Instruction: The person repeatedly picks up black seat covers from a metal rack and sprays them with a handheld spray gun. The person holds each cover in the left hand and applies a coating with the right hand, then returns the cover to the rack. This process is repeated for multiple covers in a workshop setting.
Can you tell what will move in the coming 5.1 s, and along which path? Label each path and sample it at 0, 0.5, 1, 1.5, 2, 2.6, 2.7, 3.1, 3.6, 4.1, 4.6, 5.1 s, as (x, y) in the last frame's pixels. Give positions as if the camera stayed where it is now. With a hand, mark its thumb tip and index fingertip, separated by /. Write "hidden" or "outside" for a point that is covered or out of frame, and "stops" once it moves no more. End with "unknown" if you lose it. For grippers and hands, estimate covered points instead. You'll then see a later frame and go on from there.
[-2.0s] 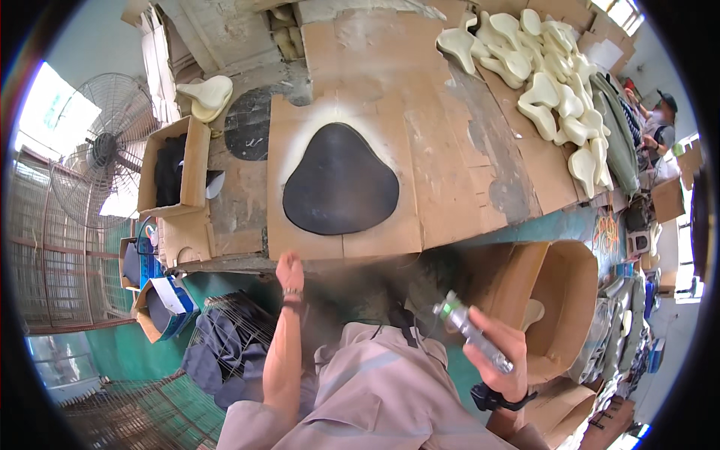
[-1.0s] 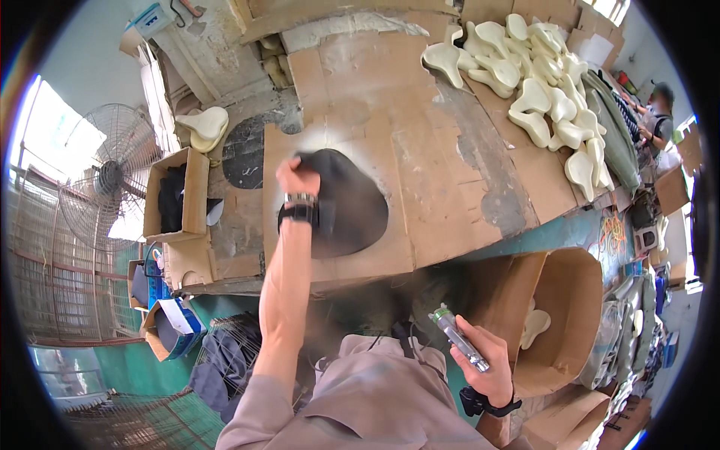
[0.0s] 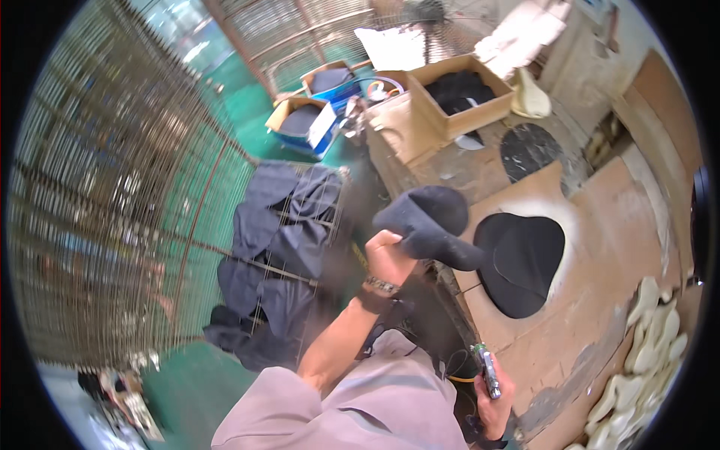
metal spray gun: (486, 369) (448, 314) (399, 280) (386, 267) (391, 270) (408, 285) (416, 293) (438, 313) (469, 354) (483, 426) (492, 434) (505, 412)
black seat cover: (428, 225) (320, 206) (318, 169) (321, 200) (315, 190) (315, 190) (315, 190) (315, 190) hidden hidden hidden hidden
wire grid rack shelf: hidden hidden hidden hidden hidden (152, 223) (174, 219) (262, 246) (329, 218) stops
left hand: (395, 236)/(409, 219) (309, 212)/(312, 205) (295, 192)/(297, 187) (302, 224)/(298, 221) (271, 214)/(264, 210) (194, 215)/(188, 210) (218, 220)/(212, 215) (331, 277)/(329, 271) (436, 274)/(445, 270) (462, 285)/(469, 284) (467, 288)/(470, 285) (469, 284)/(475, 280)
right hand: (481, 378)/(492, 356) (444, 326)/(451, 304) (393, 288)/(404, 275) (378, 272)/(392, 264) (386, 279)/(390, 267) (415, 292)/(403, 274) (417, 304)/(412, 286) (436, 323)/(439, 306) (459, 366)/(480, 349) (469, 431)/(500, 418) (478, 437)/(511, 426) (492, 414)/(523, 403)

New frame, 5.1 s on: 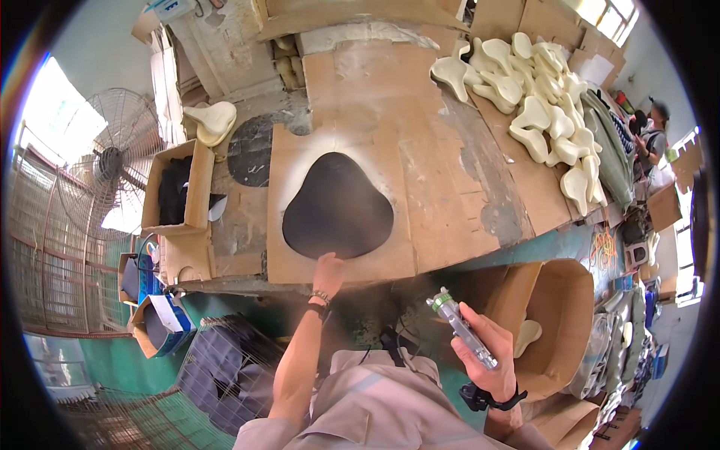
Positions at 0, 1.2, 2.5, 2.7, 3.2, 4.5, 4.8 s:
metal spray gun: (462, 328) (485, 324) (470, 325) (477, 336) (473, 350) (459, 330) (441, 331)
black seat cover: (338, 209) (338, 211) (338, 211) (338, 211) (338, 211) (354, 124) (290, 156)
left hand: (342, 272)/(342, 265) (299, 348)/(302, 342) (305, 348)/(307, 345) (303, 348)/(307, 345) (295, 274)/(295, 272) (280, 128)/(279, 123) (208, 174)/(215, 155)
right hand: (458, 341)/(464, 307) (479, 336)/(487, 306) (466, 342)/(472, 306) (472, 352)/(477, 317) (474, 362)/(475, 327) (456, 343)/(462, 314) (441, 344)/(442, 314)

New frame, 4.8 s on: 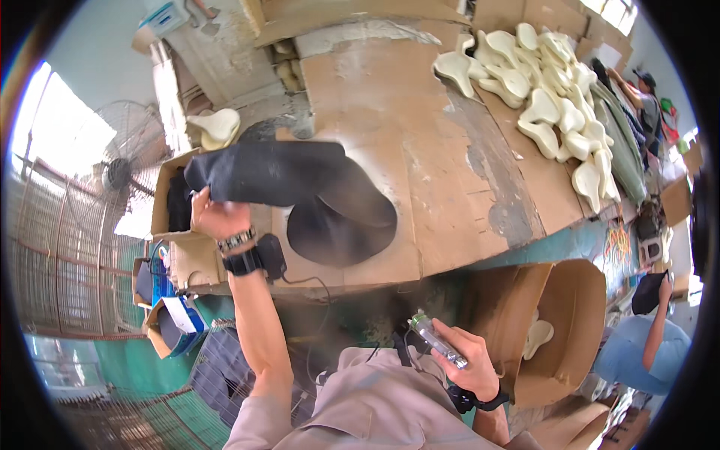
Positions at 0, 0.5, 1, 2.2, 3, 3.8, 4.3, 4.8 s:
metal spray gun: (436, 340) (392, 320) (377, 303) (315, 273) (322, 272) (310, 302) (326, 318) (370, 278)
black seat cover: (268, 172) (240, 252) (250, 270) (231, 299) (232, 364) (187, 370) (210, 383) (210, 383)
black seat cover: (344, 205) (335, 224) (335, 240) (306, 255) (307, 268) (319, 259) stops
left hand: (204, 187)/(211, 167) (217, 270)/(220, 251) (217, 291)/(222, 271) (207, 327)/(208, 320) (225, 396)/(224, 388) (183, 395)/(184, 393) (223, 409)/(227, 405) (258, 346)/(264, 341)
right hand: (436, 353)/(437, 322) (406, 332)/(390, 304) (387, 313)/(374, 292) (327, 287)/(318, 265) (334, 278)/(326, 255) (318, 312)/(317, 304) (330, 327)/(334, 322) (377, 287)/(375, 266)

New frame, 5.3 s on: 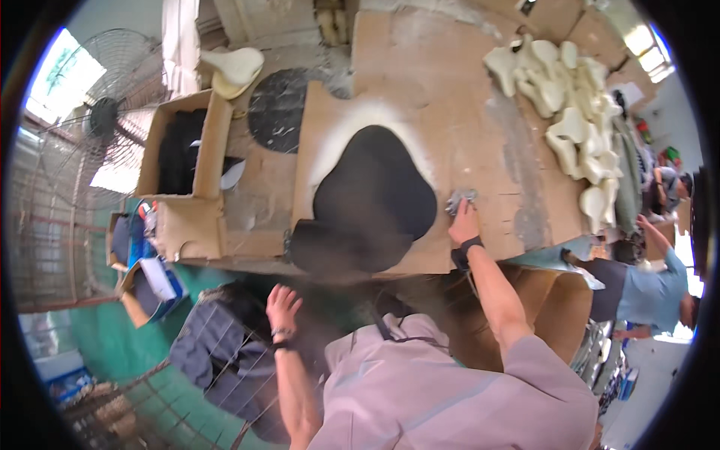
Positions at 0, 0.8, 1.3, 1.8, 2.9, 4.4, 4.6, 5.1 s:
metal spray gun: (459, 201) (457, 202) (457, 202) (457, 202) (458, 203) (363, 328) (335, 350) (379, 340)
black seat cover: (349, 244) (350, 239) (373, 201) (365, 200) (370, 193) stops
left hand: (277, 295)/(278, 285) (315, 237)/(303, 224) (368, 237)/(355, 217) (360, 260)/(352, 235) (358, 253)/(350, 235) (344, 378)/(349, 377) (338, 364)/(340, 363) (306, 340)/(305, 335)
right hand: (454, 222)/(465, 197) (358, 267)/(360, 232) (395, 163)/(387, 158) (384, 165)/(382, 142) (457, 224)/(463, 211) (395, 336)/(372, 318) (379, 359)/(354, 343) (413, 347)/(398, 333)

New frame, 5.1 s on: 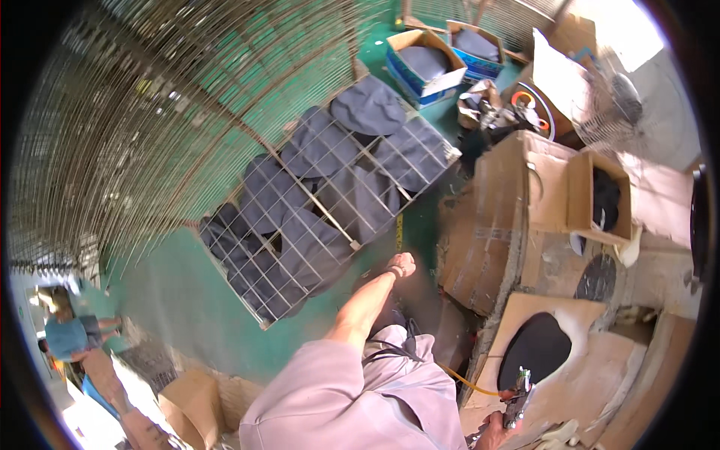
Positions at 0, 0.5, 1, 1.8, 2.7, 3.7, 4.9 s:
metal spray gun: (518, 397) outside outside outside outside outside outside
black seat cover: (534, 352) (534, 352) (540, 356) (548, 369) (548, 369) (548, 369) (539, 358)
left hand: (412, 267)/(413, 264) (484, 325)/(489, 320) (498, 334)/(503, 335) (429, 290)/(431, 285) (430, 287)/(429, 281) (423, 283)/(421, 279) (517, 311)/(523, 306)
right hand: (496, 415)/(505, 403) outside outside outside outside outside outside

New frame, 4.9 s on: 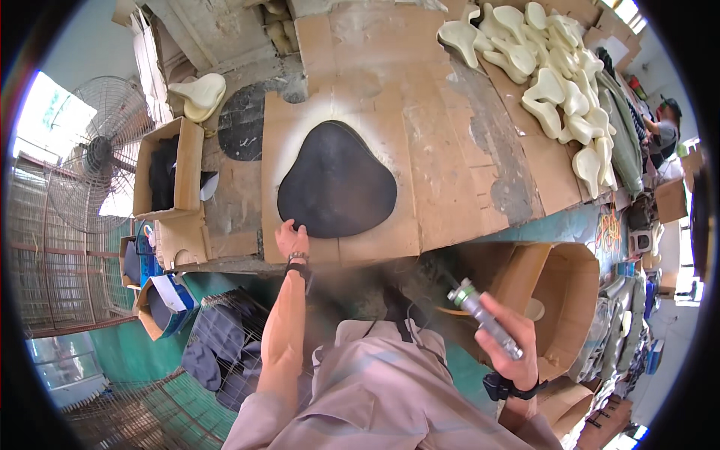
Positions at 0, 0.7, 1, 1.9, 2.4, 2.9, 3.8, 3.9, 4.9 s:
metal spray gun: (486, 319) (445, 280) (362, 238) (376, 276) (314, 316) (293, 340) (454, 322) (449, 325) (491, 321)
black seat cover: (336, 184) (338, 179) (341, 160) (235, 366) (218, 410) (239, 397) stops
left hand: (298, 229)/(290, 223) (299, 211)/(297, 208) (304, 177)/(304, 167) (227, 398)/(225, 390) (217, 431)/(221, 431) (267, 376)/(271, 375) (301, 338)/(301, 336) (300, 336)/(301, 334) (301, 322)/(301, 320)
right hand: (480, 337)/(482, 300) (444, 296)/(436, 260) (372, 247)/(362, 225) (384, 289)/(364, 267) (323, 327)/(307, 309) (303, 354)/(290, 334) (451, 336)/(455, 299) (449, 340)/(450, 303) (483, 334)/(493, 301)

